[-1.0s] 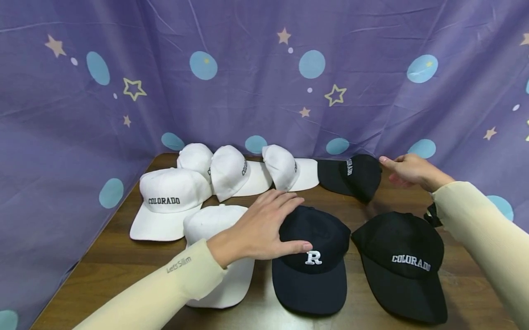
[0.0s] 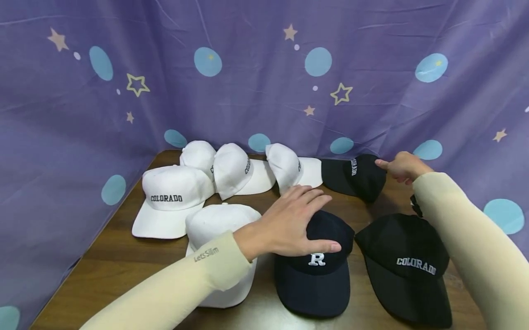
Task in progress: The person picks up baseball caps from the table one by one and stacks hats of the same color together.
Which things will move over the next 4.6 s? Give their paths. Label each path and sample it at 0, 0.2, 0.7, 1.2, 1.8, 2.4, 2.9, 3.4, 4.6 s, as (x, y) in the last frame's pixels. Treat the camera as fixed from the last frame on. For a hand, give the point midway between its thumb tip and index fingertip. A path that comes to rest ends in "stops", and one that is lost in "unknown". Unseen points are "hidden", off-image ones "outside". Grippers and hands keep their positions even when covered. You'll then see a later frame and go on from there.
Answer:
black Colorado baseball cap: (359, 176) (359, 176) (356, 176) (357, 174) (355, 168) (354, 167) (360, 163) (369, 167) (405, 203)
left hand: (329, 221) (327, 222) (323, 222) (323, 222) (320, 222) (320, 225) (317, 224) (311, 226) (320, 234)
right hand: (378, 169) (373, 170) (364, 171) (371, 164) (371, 155) (370, 151) (372, 142) (384, 138) (418, 162)

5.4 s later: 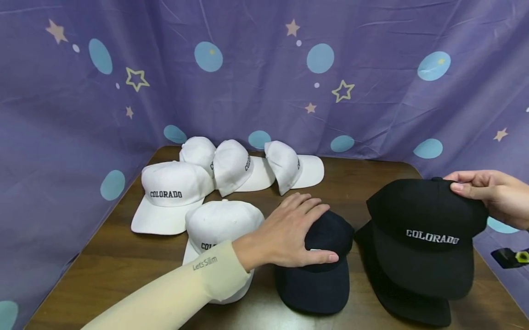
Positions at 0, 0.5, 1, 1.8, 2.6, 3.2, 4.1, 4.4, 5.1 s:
black Colorado baseball cap: (428, 235) (429, 251) (421, 257) (410, 265) stops
right hand: (437, 189) (436, 203) unknown

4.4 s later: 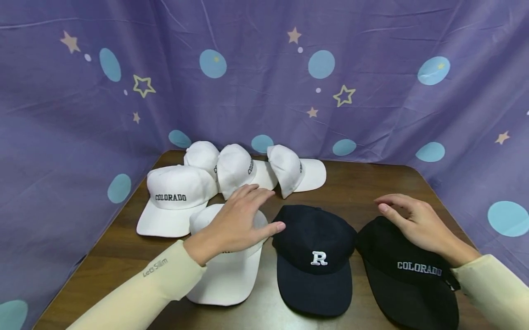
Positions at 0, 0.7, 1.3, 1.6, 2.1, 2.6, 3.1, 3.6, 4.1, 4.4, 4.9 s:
white Colorado baseball cap: (174, 199) (174, 199) (174, 199) (174, 199) (175, 198) (172, 202) (165, 205) (161, 187) (166, 169) (176, 166) (203, 192)
left hand: (272, 209) (217, 178) (189, 167) (179, 160) (175, 162) (167, 168) (156, 165) (154, 148) (152, 129) (155, 123) (195, 140)
right hand: (370, 205) (366, 206) (363, 207) stops

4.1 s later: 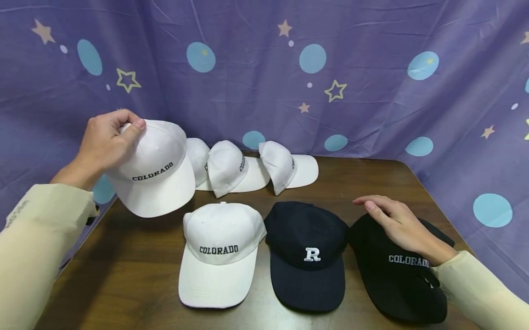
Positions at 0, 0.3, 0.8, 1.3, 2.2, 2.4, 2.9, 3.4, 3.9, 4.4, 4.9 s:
white Colorado baseball cap: (152, 169) (162, 165) (192, 192) (206, 222) (214, 247) (216, 253) stops
left hand: (137, 126) (140, 119) (183, 137) (206, 167) (222, 199) (224, 202) (219, 203) (219, 204) (216, 204) (216, 200) (194, 174)
right hand: (354, 203) (354, 204) (353, 203) (352, 201) (342, 201) (339, 200) (322, 199) (313, 198) (313, 198) (315, 198) (319, 197)

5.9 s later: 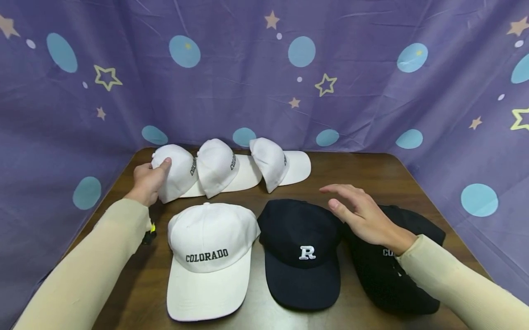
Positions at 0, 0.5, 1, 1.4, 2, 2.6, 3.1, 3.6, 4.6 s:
white Colorado baseball cap: (179, 172) (171, 178) (158, 178) (144, 168) (136, 158) (160, 168) (184, 202) (196, 235) (204, 263)
left hand: (156, 160) (151, 160) (133, 156) (118, 144) (104, 128) (124, 126) (158, 152) (181, 183) (201, 212)
right hand: (319, 196) (318, 196) (320, 196) (321, 195) (322, 195) (318, 197) (316, 196) (309, 197) (307, 198)

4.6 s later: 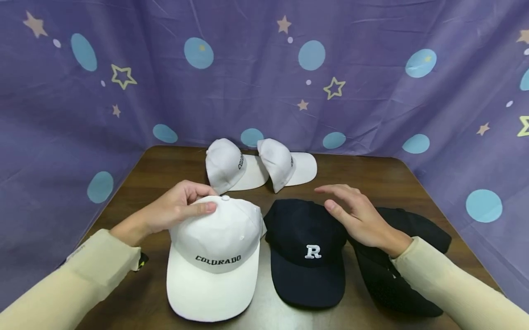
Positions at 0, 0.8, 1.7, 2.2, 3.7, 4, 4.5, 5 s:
white Colorado baseball cap: (233, 167) (233, 167) (233, 167) (233, 167) (233, 167) (233, 168) (220, 169) (212, 152)
left hand: (212, 208) (212, 213) (204, 206) (204, 204) (202, 159) (203, 159) (197, 152) (189, 130)
right hand: (314, 197) (314, 200) (316, 199) (318, 198) (326, 197) stops

